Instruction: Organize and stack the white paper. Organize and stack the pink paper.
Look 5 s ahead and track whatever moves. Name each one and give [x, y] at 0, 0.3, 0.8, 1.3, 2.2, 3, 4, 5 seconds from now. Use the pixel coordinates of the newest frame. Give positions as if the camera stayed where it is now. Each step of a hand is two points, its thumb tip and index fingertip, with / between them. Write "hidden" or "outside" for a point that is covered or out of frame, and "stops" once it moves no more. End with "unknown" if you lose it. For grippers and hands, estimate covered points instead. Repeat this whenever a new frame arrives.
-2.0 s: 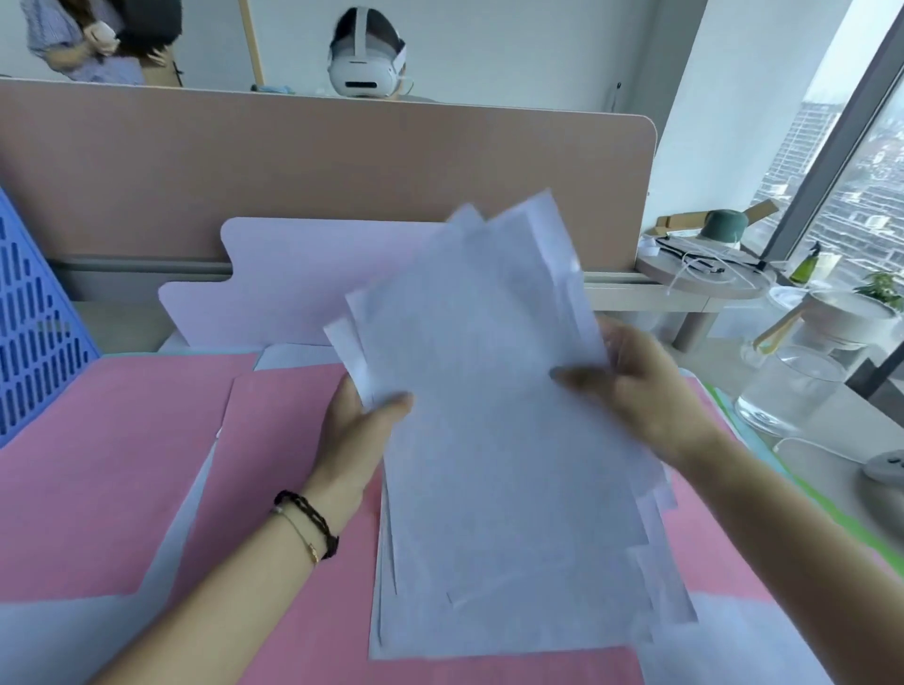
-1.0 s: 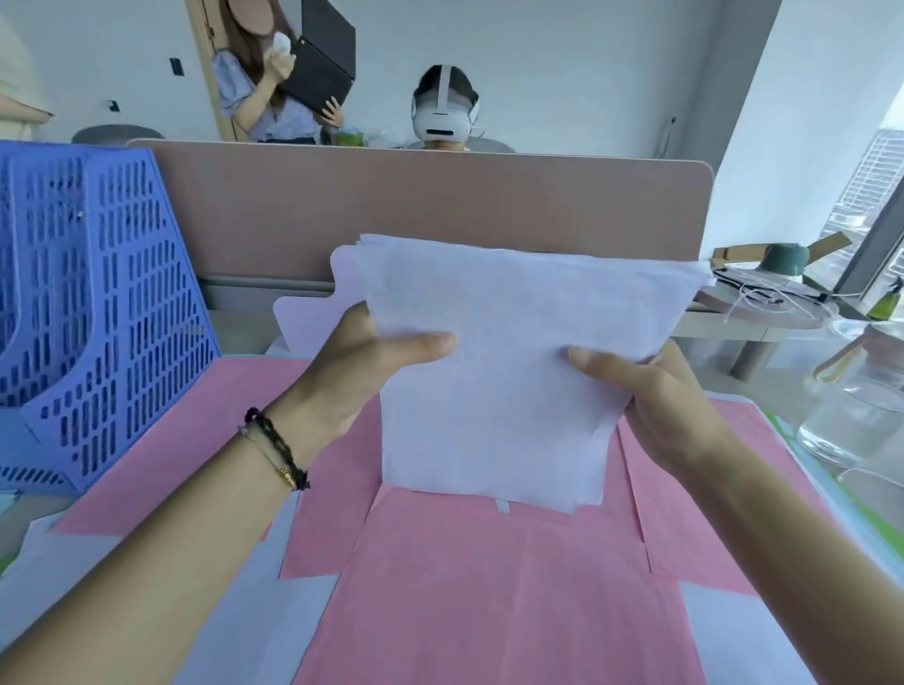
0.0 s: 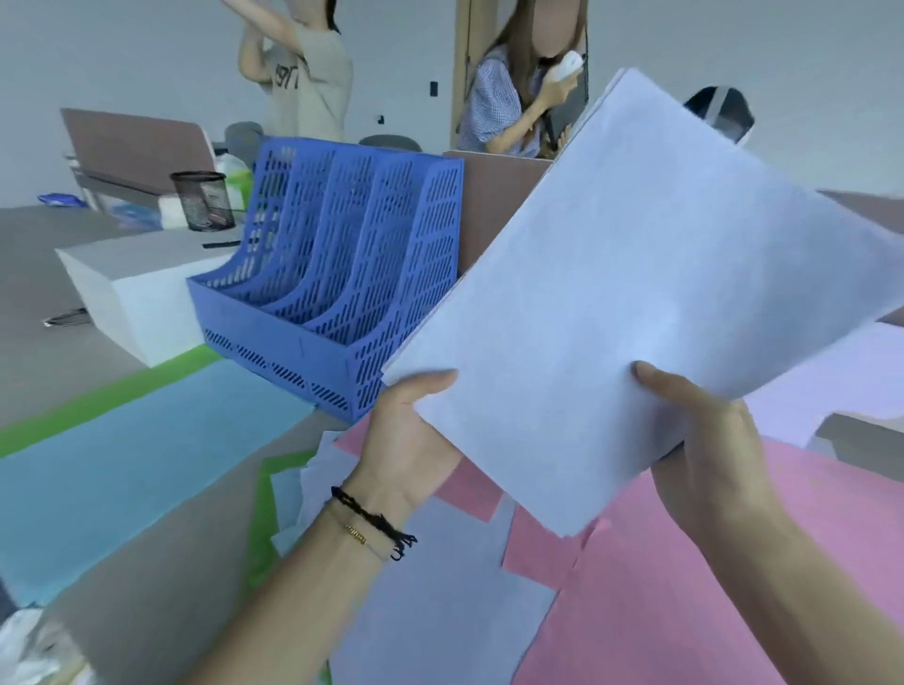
stack of white paper: [614, 297] [452, 293] [164, 451] [173, 493] [203, 467] stops
stack of pink paper: [692, 607] [692, 607] [692, 607] [692, 607] [692, 607] [692, 607] [630, 534] [637, 505]
left hand: [463, 380]/[485, 350] [271, 374]/[292, 344] outside outside [39, 426]/outside [516, 480]/[492, 443] [456, 423]/[476, 400] [574, 455]/[569, 432]
right hand: [636, 373]/[641, 334] [440, 388]/[431, 352] [223, 475]/[220, 484] [206, 490]/[199, 504] [318, 434]/[307, 445] [629, 594]/[617, 485] [650, 482]/[692, 465] [699, 530]/[707, 468]

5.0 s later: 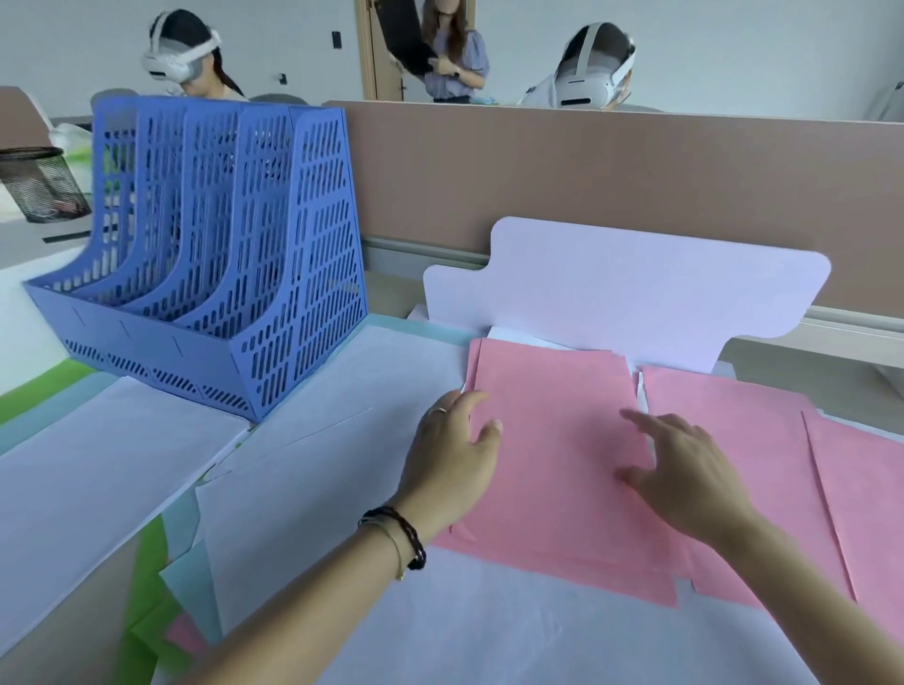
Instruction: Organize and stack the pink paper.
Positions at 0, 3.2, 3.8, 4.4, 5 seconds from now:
stack of pink paper: [558, 459] [509, 493] [526, 334] [485, 340] [138, 468]
left hand: [494, 419]/[489, 395] [434, 395]/[458, 431] [442, 373]/[461, 338] [445, 410]/[452, 389] [90, 419]/[131, 399]
right hand: [621, 470]/[625, 409] [526, 450]/[547, 443] [612, 332]/[594, 335] [553, 398]/[542, 384] [257, 487]/[226, 483]

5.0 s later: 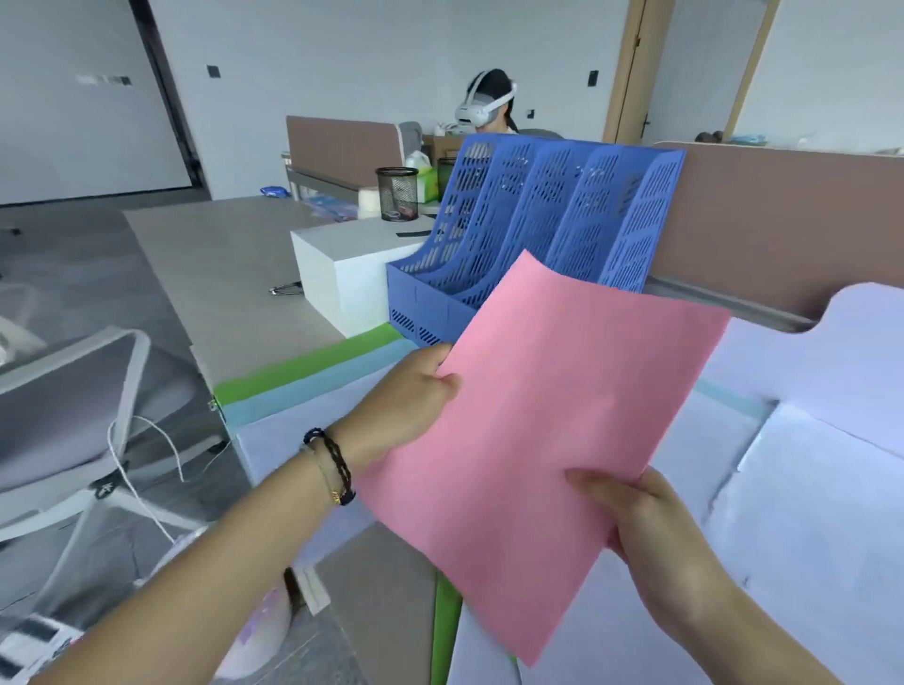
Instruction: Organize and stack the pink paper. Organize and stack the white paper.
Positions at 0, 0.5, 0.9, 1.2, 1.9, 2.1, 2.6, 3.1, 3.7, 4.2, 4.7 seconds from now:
stack of pink paper: [544, 438] [376, 466] [389, 461] [386, 458] [546, 420] stops
stack of white paper: [805, 523] [805, 523] [805, 523] [805, 523] [805, 523] [866, 637] [826, 607] [840, 548] outside outside outside
left hand: [454, 380]/[478, 372] [342, 409]/[365, 399] [339, 402]/[369, 390] [341, 399]/[368, 391] [697, 563]/[668, 486] [765, 566]/[727, 493] [704, 497]/[669, 406] [750, 409]/[764, 414] [748, 544]/[710, 445] [680, 450]/[653, 454] outside
right hand: [573, 483]/[548, 469] [428, 493]/[401, 489] [439, 496]/[415, 483] [443, 487]/[417, 478] outside/[879, 586] outside outside outside outside outside outside

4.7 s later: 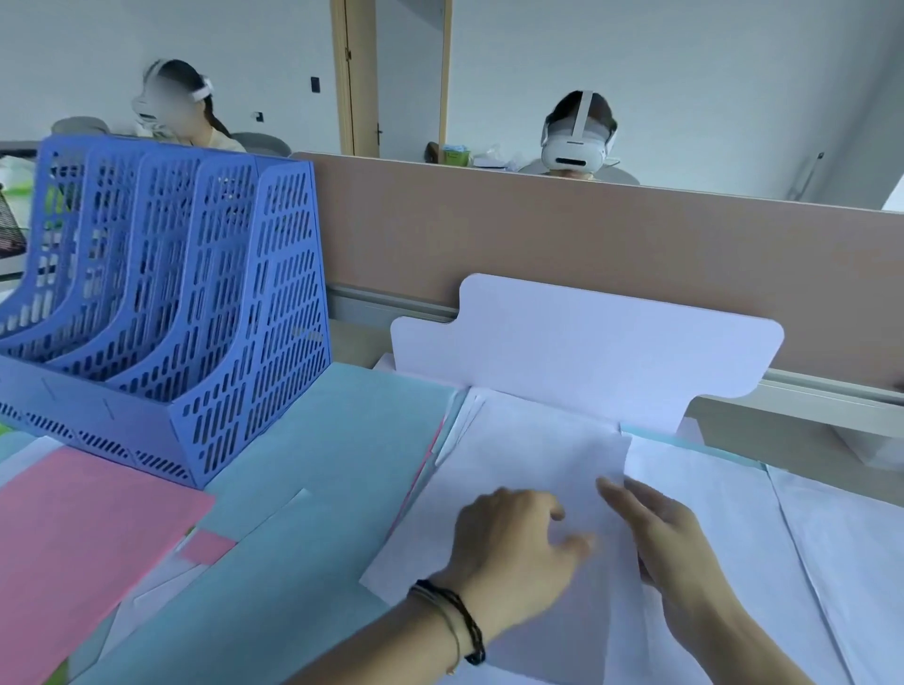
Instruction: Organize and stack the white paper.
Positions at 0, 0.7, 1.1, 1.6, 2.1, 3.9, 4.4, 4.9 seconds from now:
stack of white paper: [516, 508] [526, 523] [554, 538] [523, 542] [492, 546] hidden [498, 564] [507, 578]
left hand: [595, 521]/[561, 501] [479, 459]/[460, 426] [503, 489]/[499, 476] unknown
right hand: [594, 496]/[585, 496] [625, 532]/[636, 445] [730, 578]/[731, 513] [657, 604]/[685, 518] [663, 558]/[689, 486] [869, 647]/outside [650, 489]/[706, 530] [640, 669]/[633, 557]

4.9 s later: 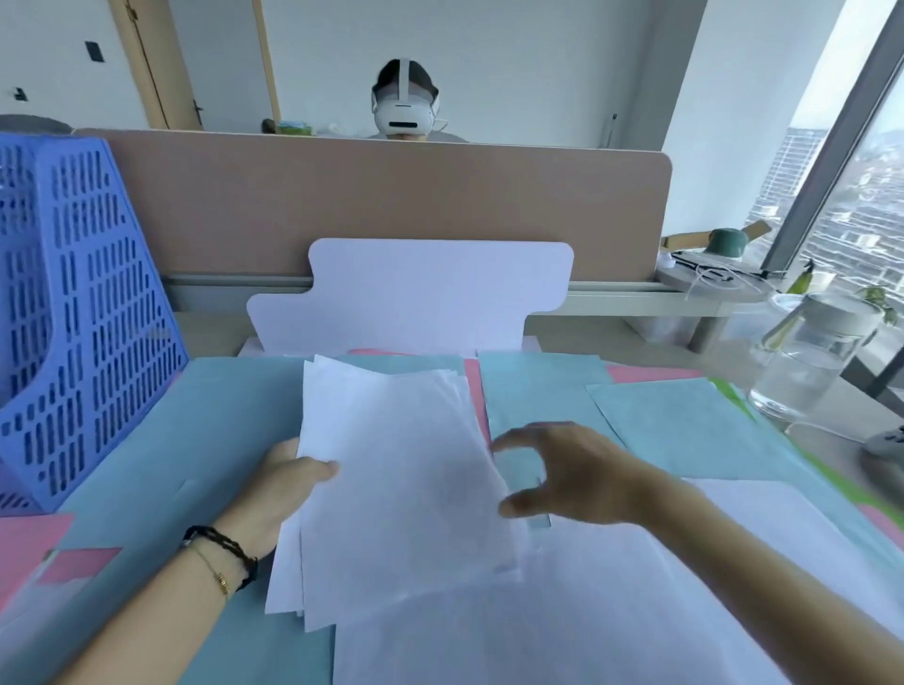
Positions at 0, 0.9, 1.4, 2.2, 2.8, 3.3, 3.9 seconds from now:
stack of white paper: [395, 487] [398, 483] [400, 484] [442, 470] [419, 477] [419, 487] [412, 498]
left hand: [335, 469]/[346, 453] [333, 466]/[339, 446] [321, 465]/[307, 449] [365, 477]/[353, 429] [339, 462]/[341, 442] [353, 433]/[335, 438] [348, 454]/[348, 443]
right hand: [498, 509]/[489, 439] [682, 385]/[702, 408] [680, 405]/[669, 393] [559, 311]/[564, 351] [377, 525]/[371, 510] [452, 449]/[455, 413] [450, 438]/[454, 397]

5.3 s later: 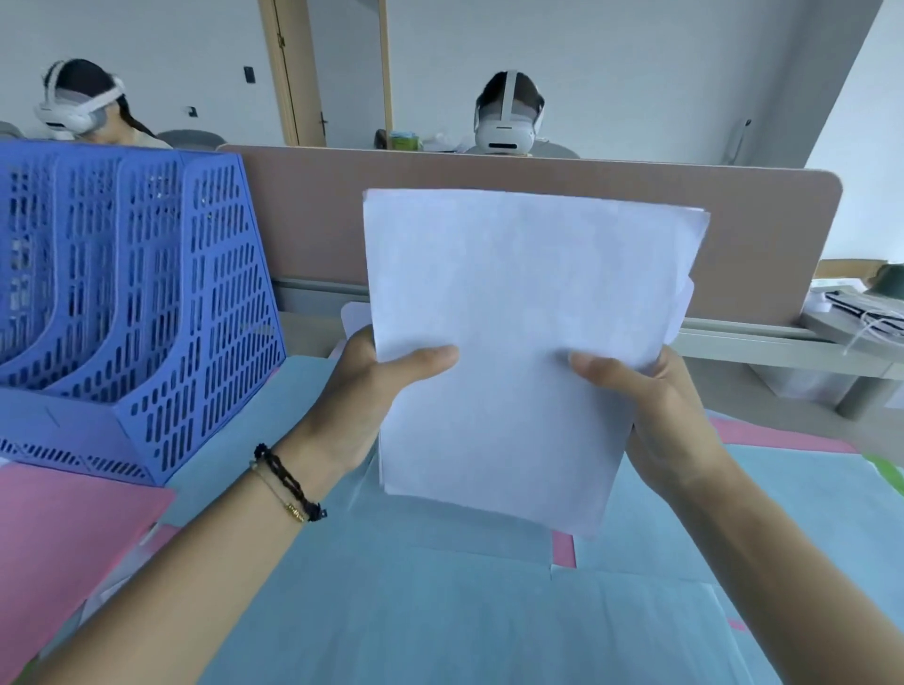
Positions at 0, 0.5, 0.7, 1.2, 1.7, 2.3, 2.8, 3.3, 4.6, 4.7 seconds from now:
stack of pink paper: [64, 551] [64, 551] [64, 551] [64, 551] [64, 551] outside outside [20, 426] outside outside
stack of white paper: [516, 353] [504, 304] [390, 275] outside outside hidden outside outside outside outside
left hand: [457, 368]/[464, 332] [364, 429]/[386, 382] [244, 449]/[271, 409] outside unknown
right hand: [568, 371]/[564, 336] [525, 347]/[518, 328] [408, 329]/[410, 315] outside outside outside outside outside outside outside

